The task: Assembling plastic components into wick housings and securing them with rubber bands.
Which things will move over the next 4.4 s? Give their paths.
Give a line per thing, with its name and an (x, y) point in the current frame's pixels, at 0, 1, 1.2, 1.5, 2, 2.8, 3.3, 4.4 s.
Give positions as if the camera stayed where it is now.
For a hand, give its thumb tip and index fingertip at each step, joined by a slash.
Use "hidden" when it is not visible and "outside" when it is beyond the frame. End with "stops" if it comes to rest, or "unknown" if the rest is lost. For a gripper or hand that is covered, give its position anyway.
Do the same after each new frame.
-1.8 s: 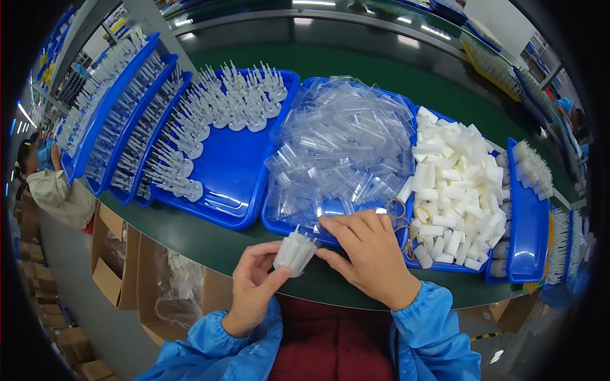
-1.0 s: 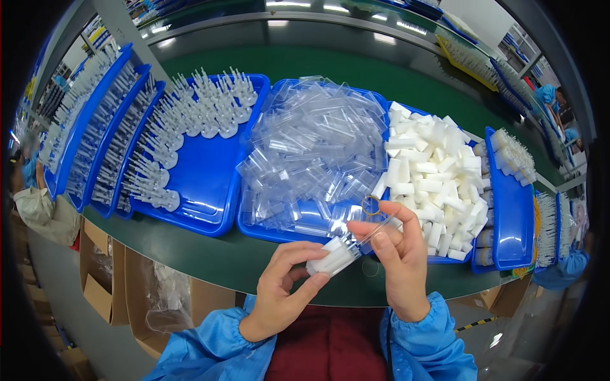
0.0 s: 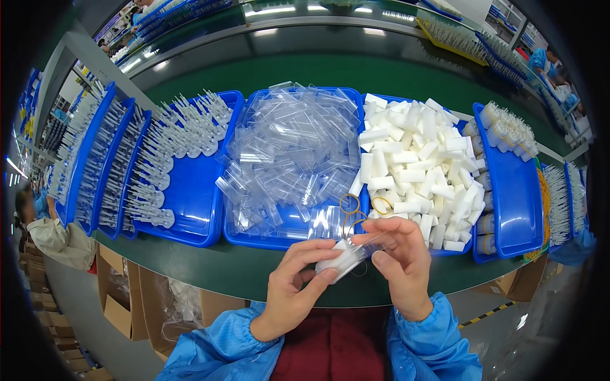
clear plastic sleeve: (372, 242) (359, 254) (362, 255) (360, 255) (350, 265) (348, 250) (357, 262) (355, 269)
left hand: (333, 273)/(336, 252) (333, 271)/(328, 255) (336, 274)/(331, 256) (330, 270)/(328, 253) (340, 277)/(338, 260) (347, 279)/(340, 239) (340, 276)/(338, 243) (350, 288)/(344, 260)
right hand: (375, 255)/(380, 222) (359, 262)/(362, 237) (360, 263)/(366, 236) (358, 263)/(365, 235) (357, 268)/(364, 242) (335, 270)/(363, 216) (344, 279)/(361, 245) (340, 281)/(362, 262)

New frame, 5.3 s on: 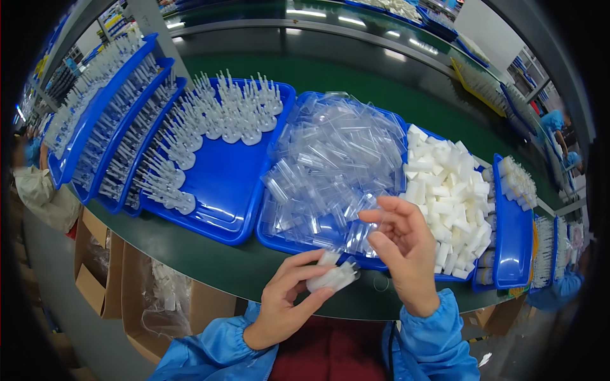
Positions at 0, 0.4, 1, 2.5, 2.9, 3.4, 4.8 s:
white wick housing assembly: (330, 275) (365, 280) (377, 282) (369, 283) (376, 282) (391, 271) (334, 286)
clear plastic sleeve: (367, 225) (406, 265) (397, 272) (398, 285) (398, 284) (399, 271) hidden
yellow rubber band: (412, 229) (412, 229) (412, 229) (412, 229) (412, 229) (412, 229) (431, 235)
left hand: (329, 292)/(329, 266) (357, 295)/(367, 272) (369, 296)/(377, 275) (370, 290)/(374, 275) (371, 292)/(381, 273) (386, 310)/(394, 263) (366, 299)/(358, 283)
right hand: (369, 236)/(377, 204) (397, 262)/(408, 250) (397, 265)/(408, 271) (395, 288)/(405, 274) (398, 289)/(404, 275) (376, 288)/(420, 241) (427, 249)/(431, 244)

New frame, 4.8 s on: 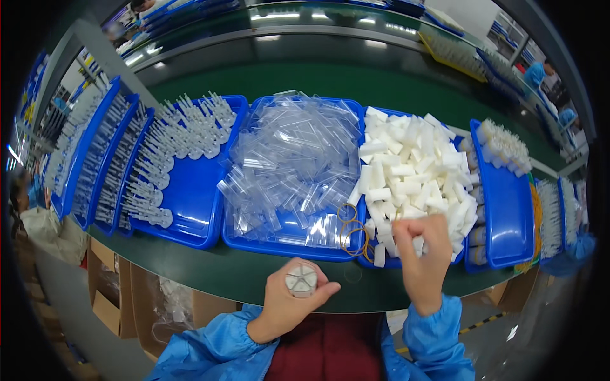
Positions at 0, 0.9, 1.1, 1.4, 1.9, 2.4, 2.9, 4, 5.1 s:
white wick housing assembly: (301, 281) (309, 270) (290, 251) (334, 296) (335, 292) (310, 262) (312, 287) (387, 283) (360, 289)
yellow rubber band: (396, 220) (376, 238) (371, 242) (364, 247) (346, 261) (327, 274) (309, 286) (386, 293) (361, 295)
left hand: (336, 292)/(325, 277) (331, 287)/(326, 273) (323, 257)/(312, 246) (360, 320)/(358, 296) (340, 300)/(335, 240) (305, 305)/(304, 248) (306, 312)/(305, 260) (365, 327)/(369, 269) (350, 311)/(351, 255)
right hand: (394, 235)/(396, 230) (375, 316)/(375, 284) (451, 290)/(427, 246) (358, 257)/(369, 224) (325, 314)/(336, 276) (298, 291)/(287, 274) (312, 306)/(312, 260) (385, 308)/(398, 275) (360, 310)/(373, 266)

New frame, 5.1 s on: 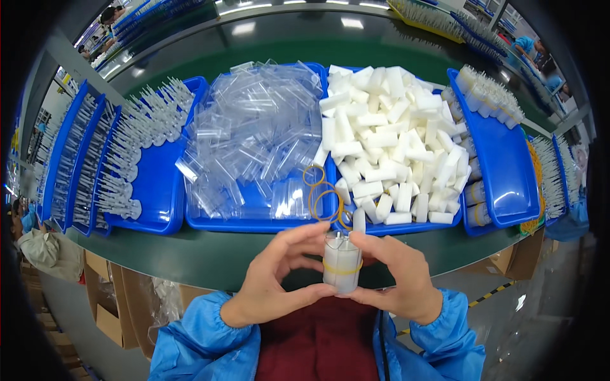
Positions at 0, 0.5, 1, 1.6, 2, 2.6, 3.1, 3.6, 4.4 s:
white wick housing assembly: (342, 264) (349, 261) (520, 142) (518, 129) stops
yellow rubber band: (341, 271) (336, 261) (519, 143) hidden hidden hidden hidden hidden hidden
white pronged plastic base: hidden hidden hidden hidden (153, 141) (174, 184) (337, 245) (331, 242) (329, 225)
white foam wick piece: hidden hidden hidden hidden hidden (405, 177) (394, 214) (383, 217) (378, 225)
left hand: (331, 291)/(323, 222) (342, 285)/(343, 245) (315, 261)/(315, 236) (161, 185)/(160, 175) (154, 147)/(151, 135) (179, 204)/(176, 192) (331, 273)/(343, 260) (326, 271)/(337, 260) (324, 253)/(336, 236)
right hand: (345, 290)/(350, 233) (347, 295)/(354, 230) (519, 139)/(529, 137) (517, 188)/(518, 162) (427, 199)/(414, 180) (407, 192)/(405, 162) (396, 221)/(393, 199) (377, 228)/(379, 190) (379, 226)/(374, 198)

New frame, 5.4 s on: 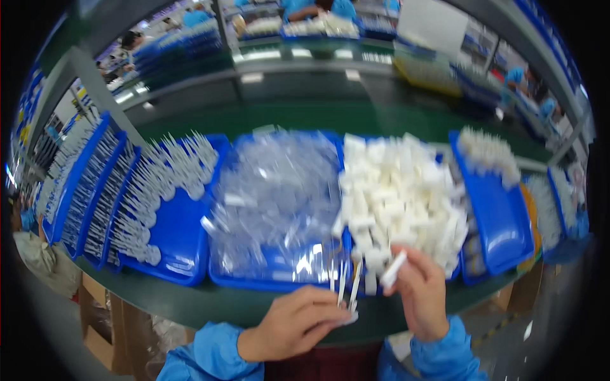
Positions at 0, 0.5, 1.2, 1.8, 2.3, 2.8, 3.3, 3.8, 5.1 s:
white pronged plastic base: (346, 300) (349, 323) (341, 315) (332, 307) (339, 309) (345, 310) (350, 315) (337, 313) (337, 299)
white foam wick piece: (394, 270) (378, 293) (354, 326) (346, 307) (352, 305) (361, 307) (369, 315) (347, 324) (351, 290)
white foam wick piece: hidden hidden hidden (393, 261) (386, 297) (393, 278) (368, 297) (347, 319) (341, 294)
left hand: (336, 321)/(347, 311) (340, 339)/(353, 331) (328, 331)/(338, 329) (326, 325)/(332, 320) (336, 329)/(348, 321) (335, 334)/(354, 323) (333, 339)/(359, 331) (328, 332)/(337, 323) (331, 324)/(342, 314)
right hand: (400, 263)/(390, 248) (388, 283)/(376, 268) (368, 319)/(364, 304) (404, 269)/(401, 261) (369, 313)/(376, 282) (396, 275)/(394, 252) (377, 285)/(375, 274) (362, 320)/(357, 298) (344, 322)/(352, 294)

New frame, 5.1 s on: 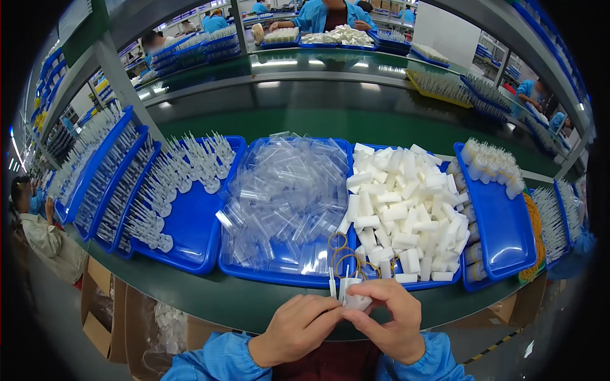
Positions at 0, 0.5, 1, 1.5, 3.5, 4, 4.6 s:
white pronged plastic base: (340, 294) (335, 287) (346, 305) (345, 302) (345, 314) (333, 299) (334, 299)
white foam wick piece: (354, 287) (349, 280) (359, 303) hidden hidden hidden hidden
white foam wick piece: (358, 302) (353, 313) (401, 257) (360, 296) (351, 310) hidden hidden
white foam wick piece: hidden hidden hidden hidden hidden (363, 211) (349, 300)
left hand: (333, 318)/(343, 308) (328, 318)/(338, 303) (333, 333)/(356, 319) (333, 324)/(352, 311) (334, 327)/(338, 313) (325, 318)/(332, 313) (326, 328)/(344, 314)
right hand: (344, 314)/(354, 288) (352, 317)/(331, 289) (402, 255)/(405, 235) (367, 296)/(362, 279) (357, 306)/(355, 288) (370, 231)/(358, 210) (355, 295)/(347, 281)

